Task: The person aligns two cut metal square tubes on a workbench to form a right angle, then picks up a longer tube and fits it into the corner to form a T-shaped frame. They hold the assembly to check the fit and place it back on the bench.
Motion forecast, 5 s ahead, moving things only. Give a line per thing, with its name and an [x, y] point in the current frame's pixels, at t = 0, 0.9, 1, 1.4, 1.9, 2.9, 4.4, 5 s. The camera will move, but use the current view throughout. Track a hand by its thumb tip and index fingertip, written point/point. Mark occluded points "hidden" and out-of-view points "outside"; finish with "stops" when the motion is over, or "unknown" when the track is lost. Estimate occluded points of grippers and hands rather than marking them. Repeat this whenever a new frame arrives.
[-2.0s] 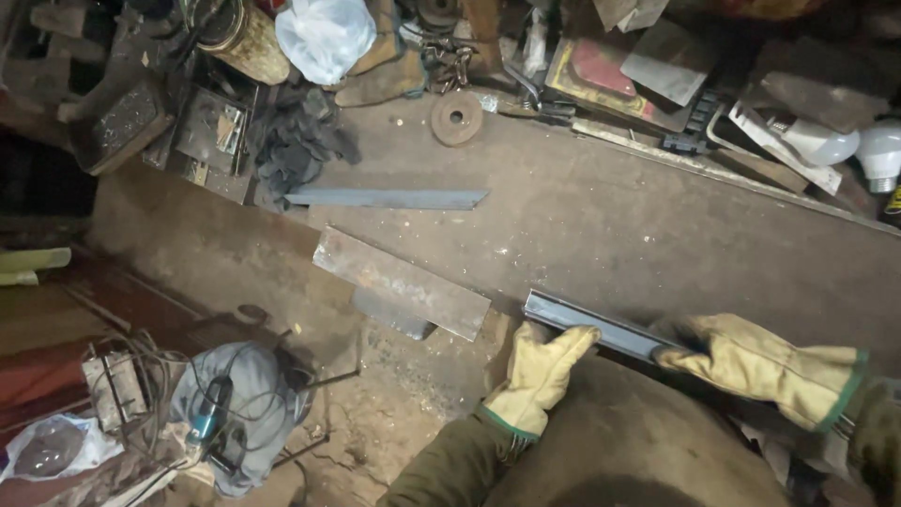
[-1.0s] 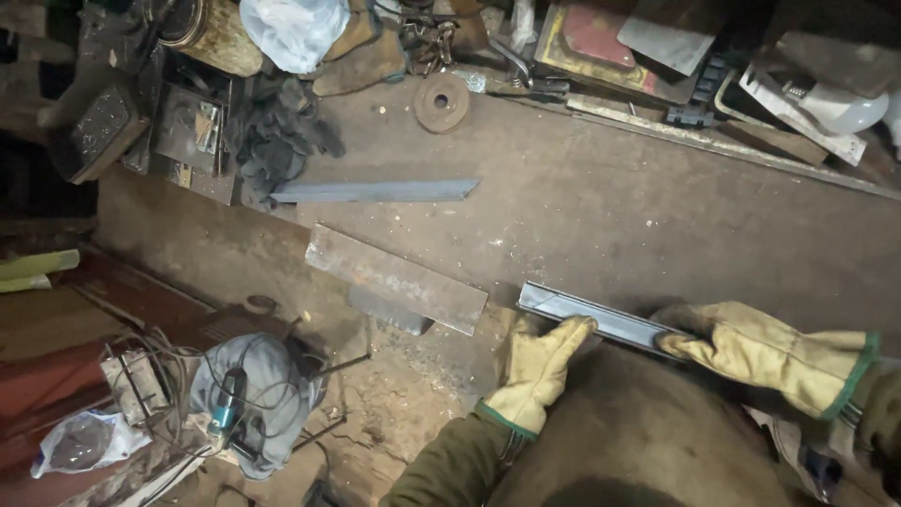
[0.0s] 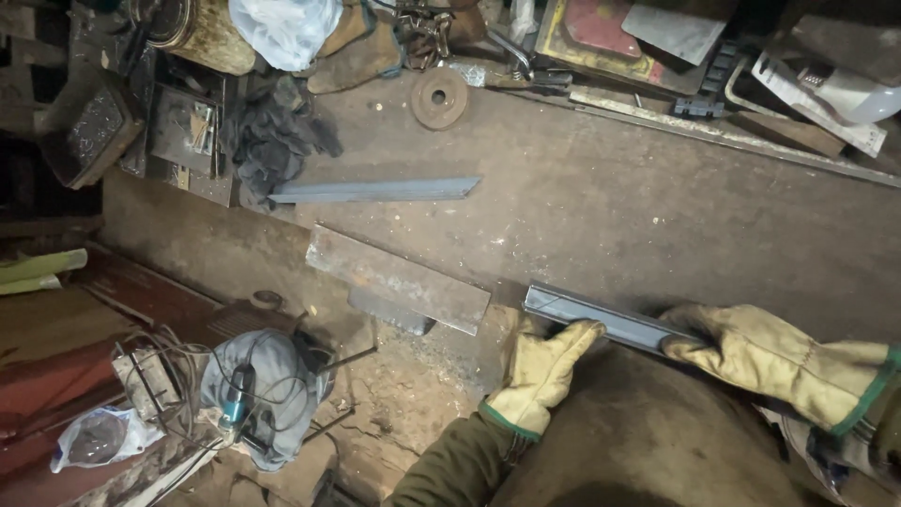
long grey steel angle bar: [645, 334] [650, 333] [650, 333] [652, 338] [649, 339] [674, 356] [694, 389] [721, 412]
long grey steel angle bar: [649, 330] [655, 329] [654, 329] [656, 333] [653, 335] [679, 351] [699, 384] [726, 409]
left hand: [577, 343]/[590, 325] [587, 334]/[594, 320] [588, 334]/[595, 319] [580, 343]/[603, 329] [594, 336]/[593, 325] [593, 344]/[604, 333] [592, 363]/[559, 283] [632, 361]/[610, 277]
right hand: [661, 348]/[661, 318] [668, 351]/[659, 327] [670, 348]/[658, 328] [668, 353]/[662, 332] [704, 331]/[671, 327] [674, 376]/[672, 332] [678, 410]/[673, 381] [703, 438]/[708, 431]

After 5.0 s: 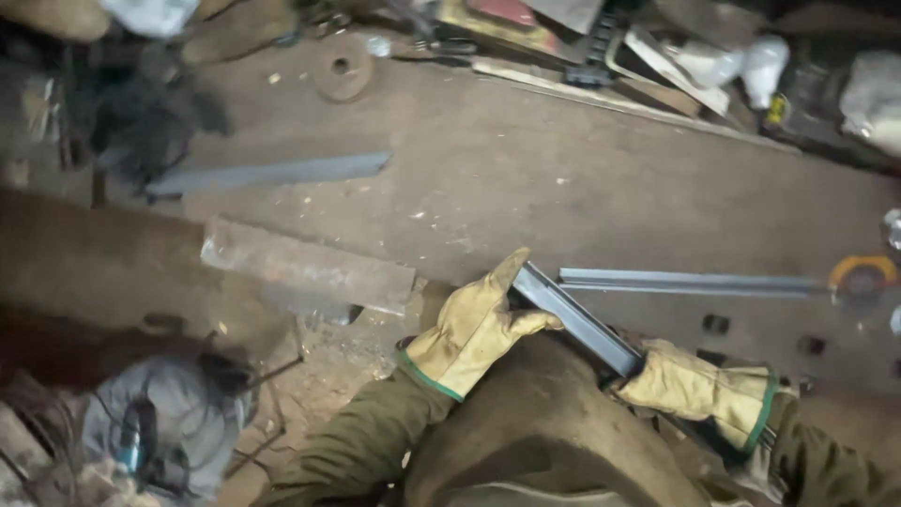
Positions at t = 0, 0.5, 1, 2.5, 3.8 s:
long grey steel angle bar: [624, 361] [639, 402] [558, 448] [535, 485] [524, 480]
long grey steel angle bar: [628, 358] [644, 402] [563, 449] [539, 487] [528, 482]
left hand: [548, 324]/[526, 246] [572, 346]/[579, 280] [537, 345]/[553, 325] [552, 396]/[582, 372] [533, 392]/[566, 365]
right hand: [611, 385]/[614, 379] [618, 428]/[622, 425] [536, 462]/[532, 446] [503, 477]/[505, 461] [500, 480]/[505, 456]

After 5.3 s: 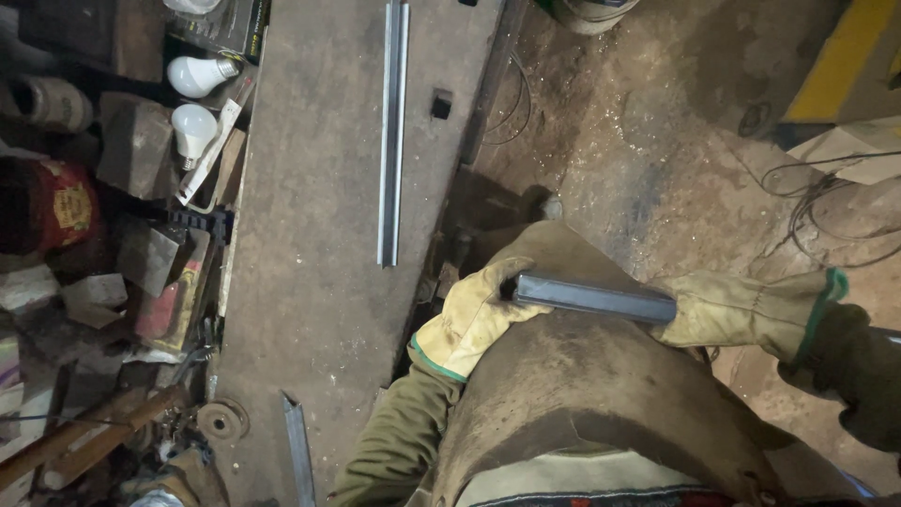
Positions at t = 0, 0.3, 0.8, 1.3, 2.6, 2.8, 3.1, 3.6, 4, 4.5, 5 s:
long grey steel angle bar: [656, 307] [656, 307] [656, 306] [657, 306] [566, 199] [545, 175] [503, 156] [512, 166] [513, 171] [503, 171] [457, 148]
long grey steel angle bar: [659, 303] [658, 303] [659, 302] [659, 302] [574, 196] [555, 171] [513, 143] [523, 162] [524, 167] [533, 144] [561, 108]
left hand: [540, 314]/[526, 259] [545, 316]/[527, 260] [543, 312]/[525, 257] [544, 314]/[525, 256] [552, 182]/[547, 176] [521, 136]/[518, 125] [500, 92]/[479, 86] [480, 72]/[464, 87] [484, 71]/[461, 85] [470, 70]/[469, 66] [393, 13]/[390, 20]
right hand: [670, 306]/[641, 299] [663, 328]/[643, 312] [674, 295]/[639, 304] [670, 303]/[644, 296] [556, 229]/[559, 181] [539, 192]/[533, 151] [518, 140]/[507, 112] [520, 124]/[500, 138] [504, 129]/[501, 137] [527, 106]/[508, 97] [555, 41]/[517, 59]

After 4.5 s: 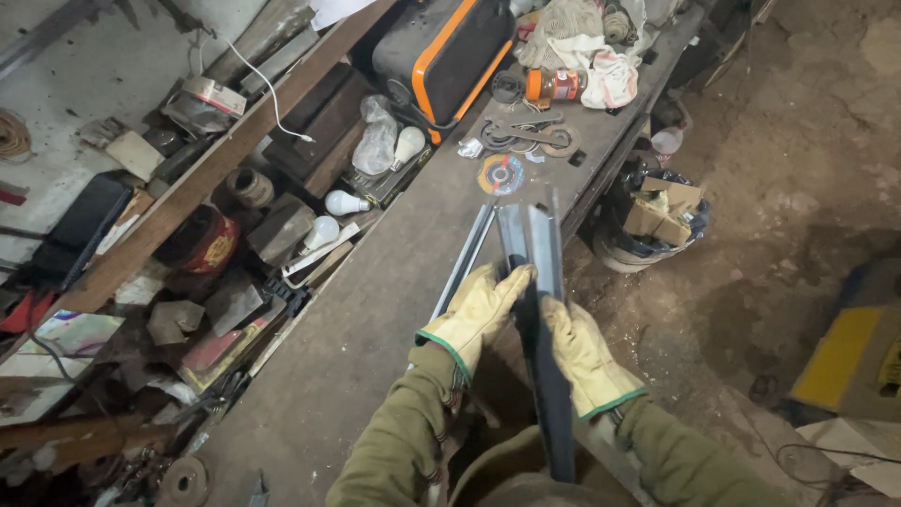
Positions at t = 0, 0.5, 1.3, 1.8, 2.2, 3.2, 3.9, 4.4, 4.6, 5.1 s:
long grey steel angle bar: [531, 335] [509, 309] [457, 294] [474, 299] [491, 299] [502, 300] [501, 300] [499, 301] [498, 302] [513, 307]
long grey steel angle bar: [553, 335] [574, 317] [559, 298] [545, 302] [542, 300] [543, 301] [540, 297] [536, 297] stops
left hand: [529, 274]/[528, 275] [504, 238]/[498, 242] [447, 226]/[432, 241] [465, 232]/[464, 246] [475, 242]/[475, 222] [489, 224]/[494, 233] [490, 225]/[496, 232] [486, 231]/[484, 226] [488, 231]/[486, 223] [513, 230]/[500, 240]
right hand: [555, 309]/[545, 304] [577, 280]/[555, 283] [563, 264]/[548, 268] [541, 266]/[523, 272] [532, 273]/[519, 266] [541, 266]/[530, 255] [539, 268]/[528, 259] [533, 267]/[522, 267] [533, 268]/[522, 265] [533, 272]/[530, 279]

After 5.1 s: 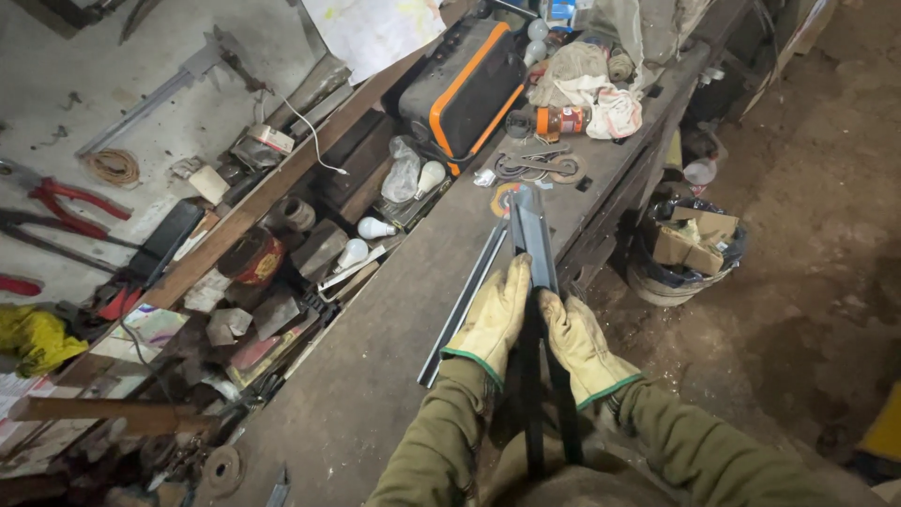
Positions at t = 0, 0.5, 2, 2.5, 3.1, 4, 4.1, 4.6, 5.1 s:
long grey steel angle bar: [529, 334] [531, 333] [527, 331] [488, 332] [310, 434] [335, 504] [329, 497] [402, 410] [490, 416]
long grey steel angle bar: [552, 327] [552, 326] [559, 337] [588, 332] [473, 319] [347, 326] [345, 320] [280, 326] [280, 326]
left hand: [525, 259]/[517, 270] [524, 259]/[500, 272] [516, 277]/[512, 265] [477, 299]/[477, 298] [235, 439]/[279, 415] outside outside/[283, 500] [347, 413]/[388, 411] [412, 409]/[419, 414]
right hand: [553, 302]/[551, 309] [546, 297]/[548, 309] [559, 312]/[553, 322] [597, 307]/[573, 310] [450, 328]/[464, 314] [351, 364]/[353, 350] [354, 364]/[357, 352] [450, 440]/[444, 405] [549, 496]/[545, 458]

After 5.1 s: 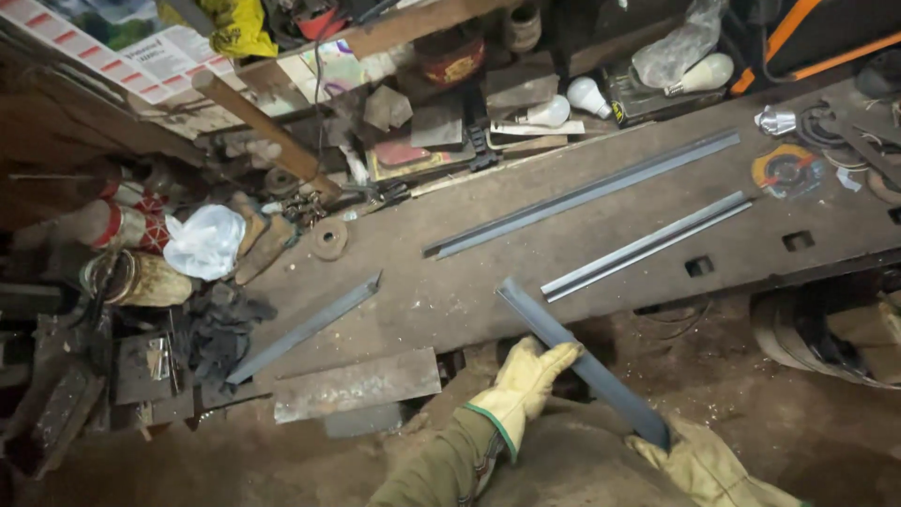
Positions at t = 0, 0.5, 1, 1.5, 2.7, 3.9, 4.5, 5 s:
left hand: [577, 347]/[564, 347] [529, 327]/[519, 321] [517, 316]/[525, 315] [520, 322]/[529, 324] [466, 298]/[514, 318] [484, 299]/[513, 313] stops
right hand: [617, 500]/[631, 465] [630, 412]/[622, 393] [596, 428]/[589, 390] [635, 169]/[630, 165] [582, 128]/[588, 126] [570, 164]/[580, 160] [569, 259]/[577, 251] [616, 318]/[623, 310]

